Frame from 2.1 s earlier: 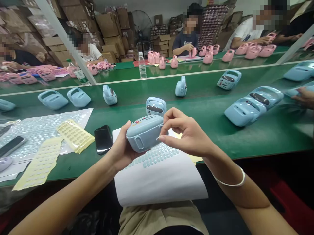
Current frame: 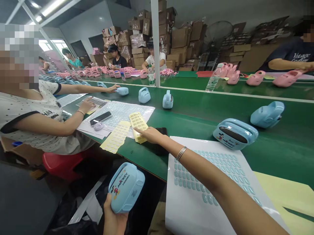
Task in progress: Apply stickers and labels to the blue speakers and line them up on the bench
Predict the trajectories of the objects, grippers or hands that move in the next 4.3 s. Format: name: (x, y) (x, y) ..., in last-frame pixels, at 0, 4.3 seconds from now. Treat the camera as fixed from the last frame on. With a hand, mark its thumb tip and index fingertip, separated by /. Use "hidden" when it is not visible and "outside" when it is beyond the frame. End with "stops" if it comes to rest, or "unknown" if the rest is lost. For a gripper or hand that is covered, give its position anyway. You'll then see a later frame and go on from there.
blue Mickey speaker: (126, 187) (161, 172)
yellow label sheet strip: (139, 125) outside
left hand: (114, 190)/(116, 180) (150, 167)/(155, 156)
right hand: (143, 136)/(134, 129) (244, 210)/(237, 196)

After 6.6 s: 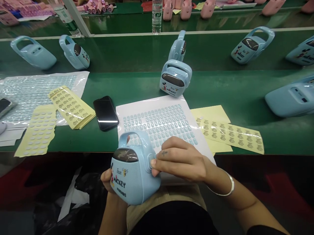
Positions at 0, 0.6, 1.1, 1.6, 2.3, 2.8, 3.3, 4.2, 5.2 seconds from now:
blue Mickey speaker: hidden (138, 164) (132, 185) (149, 170) (149, 170) (145, 167) (125, 158) (123, 53) (123, 53)
right hand: (151, 165)/(155, 167) (170, 154)/(161, 148) (171, 156)/(163, 150) (161, 171)/(162, 180) (156, 168)/(162, 173) (154, 182)/(163, 175) (125, 111)/(123, 118) unknown

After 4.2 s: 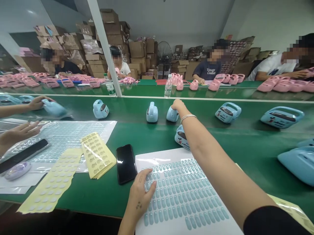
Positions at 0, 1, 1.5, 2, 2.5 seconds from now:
blue Mickey speaker: hidden hidden (169, 226) outside outside

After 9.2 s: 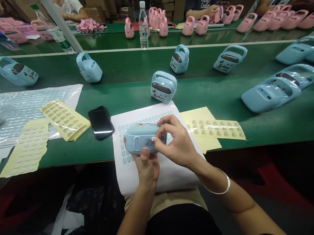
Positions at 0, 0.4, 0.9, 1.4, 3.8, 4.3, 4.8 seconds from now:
blue Mickey speaker: (145, 138) (130, 141) (132, 139) (131, 111) (127, 65) stops
blue Mickey speaker: (180, 59) (180, 59) (180, 59) (180, 59) (132, 152) (145, 151) (155, 150)
left hand: (146, 145)/(134, 129) (131, 144)/(122, 130) (134, 141)/(124, 128) (136, 139)/(121, 125) (109, 164)/(128, 139) unknown
right hand: (155, 140)/(159, 142) (192, 121)/(197, 123) (192, 124)/(195, 124) (134, 88)/(130, 81) (169, 148)/(164, 148) (164, 165)/(166, 180) (163, 160)/(163, 169)

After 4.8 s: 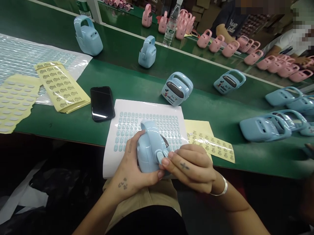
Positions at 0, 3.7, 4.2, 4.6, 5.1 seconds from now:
blue Mickey speaker: (152, 148) (109, 151) (125, 148) stops
left hand: (160, 170)/(143, 133) (120, 136)/(131, 129) (105, 146)/(122, 124) (123, 146)/(129, 125) (126, 140)/(133, 122)
right hand: (167, 161)/(163, 170) (195, 132)/(193, 132) (193, 133)/(195, 136) (199, 134)/(200, 134) (195, 134)/(198, 136)

